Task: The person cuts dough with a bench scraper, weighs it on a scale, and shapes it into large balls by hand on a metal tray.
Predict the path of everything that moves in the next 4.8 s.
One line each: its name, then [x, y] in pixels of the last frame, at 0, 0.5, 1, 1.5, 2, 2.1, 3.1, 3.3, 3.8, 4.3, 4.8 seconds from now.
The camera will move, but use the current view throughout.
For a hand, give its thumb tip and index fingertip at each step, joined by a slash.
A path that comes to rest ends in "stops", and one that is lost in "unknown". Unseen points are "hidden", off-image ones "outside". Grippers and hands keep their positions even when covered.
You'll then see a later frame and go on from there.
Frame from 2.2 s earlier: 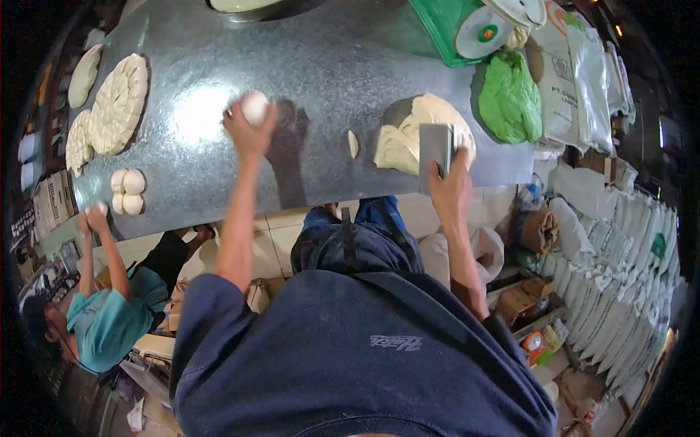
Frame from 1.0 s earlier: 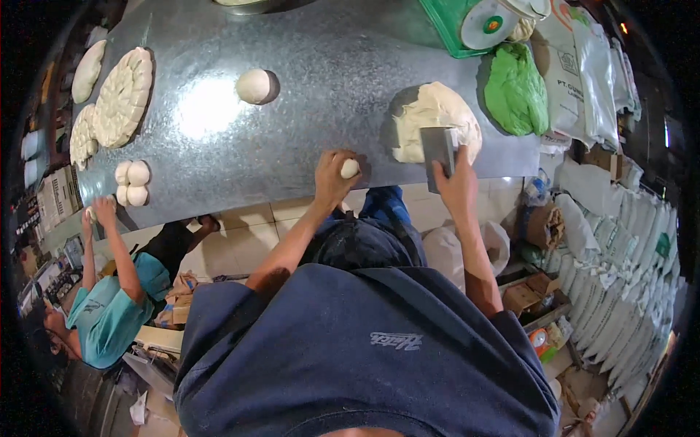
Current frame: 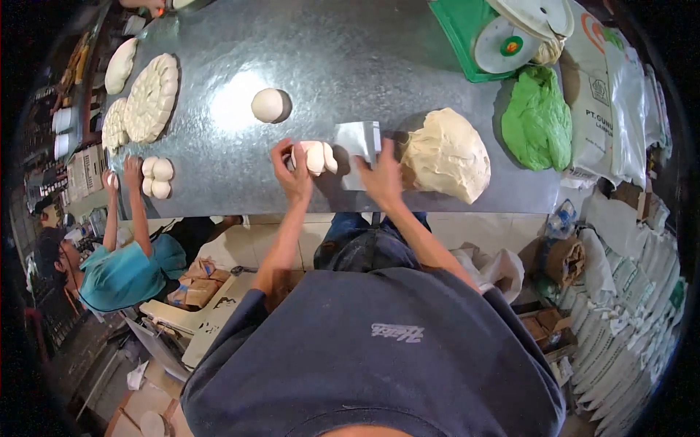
metal bench scraper: [358, 146] [454, 200] [442, 103] [425, 102] [377, 138] [368, 141] [437, 155] [402, 122] [408, 160] [417, 147] [411, 185]
dough ball: [314, 157] [337, 153] [266, 71] stops
dough ball: hidden hidden hidden hidden [349, 138] [313, 152] [216, 86] [212, 92] stops
dough ball: hidden hidden hidden hidden hidden hidden hidden hidden [382, 169] [320, 147] [381, 180]
left hand: [297, 145]/[299, 145] [351, 149]/[335, 133] [380, 73]/[373, 61] [397, 132]/[398, 120] [350, 145]/[335, 134] [316, 156]/[301, 146] [254, 71]/[240, 64] [377, 130]/[371, 116] [382, 182]/[368, 168] [333, 148]/[321, 141] [389, 190]/[374, 168]
right hand: [361, 160]/[380, 147] [451, 197]/[476, 195] [439, 119]/[455, 108] [419, 119]/[436, 110] [364, 154]/[388, 143] [365, 146]/[391, 136] [439, 171]/[449, 154] [411, 141]/[422, 128] [398, 173]/[415, 166] [413, 150]/[437, 141] [415, 199]/[425, 186]

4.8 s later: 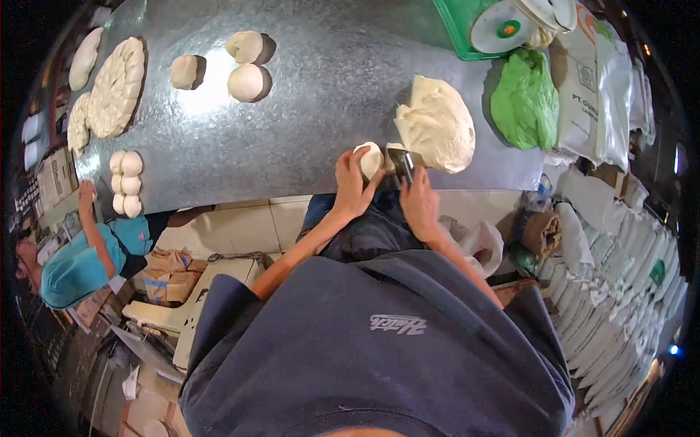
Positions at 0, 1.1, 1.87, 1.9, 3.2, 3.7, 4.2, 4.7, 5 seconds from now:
metal bench scraper: [400, 165] [481, 127] [441, 81] [442, 77] [466, 143] [414, 81] [418, 100] [366, 115] [419, 119]
large dough mass: [436, 123] [436, 123] [431, 131] [438, 134] [433, 126] [438, 122] [450, 113] [433, 123] [433, 123]
dough ball: [370, 160] [186, 99] [194, 114] stops
dough ball: hidden hidden hidden hidden [337, 70] [317, 21] stops
dough ball: hidden hidden hidden hidden hidden hidden [394, 142] [323, 111] [301, 110]
left hand: [379, 170]/[363, 148] [211, 74]/[202, 70] [399, 95]/[396, 84] [408, 93]/[406, 84] [355, 79]/[337, 55] [402, 85]/[397, 72] [386, 138]/[387, 125] [332, 119]/[315, 107] [308, 104]/[294, 98]
right hand: [405, 179]/[415, 166] [466, 124]/[499, 122] [431, 102]/[456, 98] [429, 97]/[454, 94] [461, 144]/[482, 142] [418, 103]/[430, 95] [420, 116]/[439, 109] [368, 125]/[396, 114] [413, 124]/[434, 115]

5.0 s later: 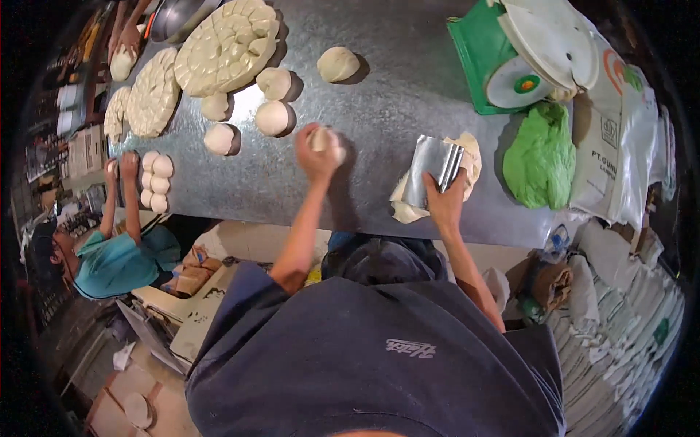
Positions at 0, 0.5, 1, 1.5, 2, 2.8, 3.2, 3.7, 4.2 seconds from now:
metal bench scraper: [433, 169] [466, 197] [425, 170] [406, 186] [461, 191] [421, 167] [468, 209] [444, 154] [429, 170]
large dough mass: [443, 175] [443, 175] [446, 176] [452, 164] [452, 164] [452, 164] [452, 164] [450, 167] [450, 153]
dough ball: [325, 144] [377, 210] [340, 99] stops
dough ball: hidden hidden hidden [391, 208] [351, 186] [323, 173] [387, 210] [402, 57] [402, 57]
left hand: [332, 140]/[319, 133] [384, 215]/[379, 190] [385, 159]/[371, 141] [395, 222]/[381, 205] [359, 183]/[350, 176] [316, 153]/[315, 151] [399, 213]/[393, 191] [406, 72]/[392, 57] [401, 200]/[390, 188]
right hand: [425, 174]/[448, 167] [457, 198]/[487, 195] [434, 191]/[441, 175] [403, 201]/[418, 189] [454, 196]/[476, 188] [416, 173]/[438, 161] [463, 210]/[483, 207] [444, 176]/[459, 163] [436, 190]/[448, 176]

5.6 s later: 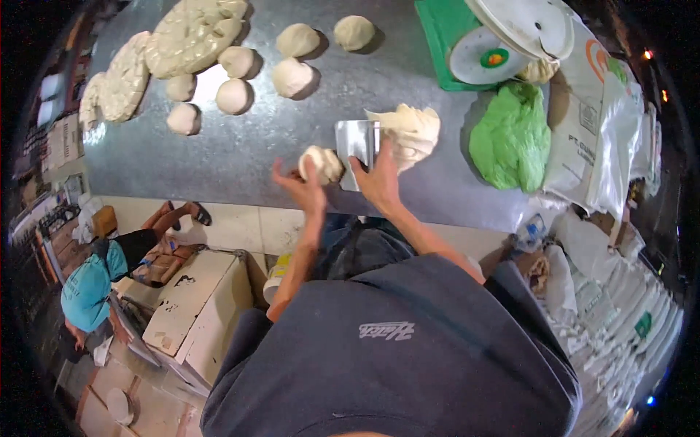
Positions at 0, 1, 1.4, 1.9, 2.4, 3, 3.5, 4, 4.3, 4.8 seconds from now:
metal bench scraper: [358, 149] [397, 167] [364, 148] [413, 183] [461, 180] [396, 105] [374, 153] [358, 160] [448, 148] [364, 133]
large dough mass: [409, 133] [409, 133] [409, 133] [409, 133] [409, 133] [391, 144] [381, 137] [388, 144] [388, 144] [330, 222]
dough ball: [320, 165] [347, 175] [319, 150] [347, 180] [343, 71] [350, 71] stops
left hand: [310, 161]/[294, 156] [365, 180]/[348, 159] [314, 155]/[298, 145] [358, 179]/[350, 163] [364, 88]/[338, 65] [391, 146]/[377, 119] [366, 156]/[361, 153] [335, 77]/[330, 74] [333, 64]/[322, 61] [303, 205]/[295, 208]
right hand: [357, 160]/[380, 140] [414, 180]/[418, 166] [363, 155]/[387, 142] [407, 184]/[434, 178] [459, 180]/[479, 177] [403, 122]/[411, 102] [387, 167]/[399, 151] [364, 164]/[379, 149] [434, 151]/[449, 149] [372, 141]/[382, 123]

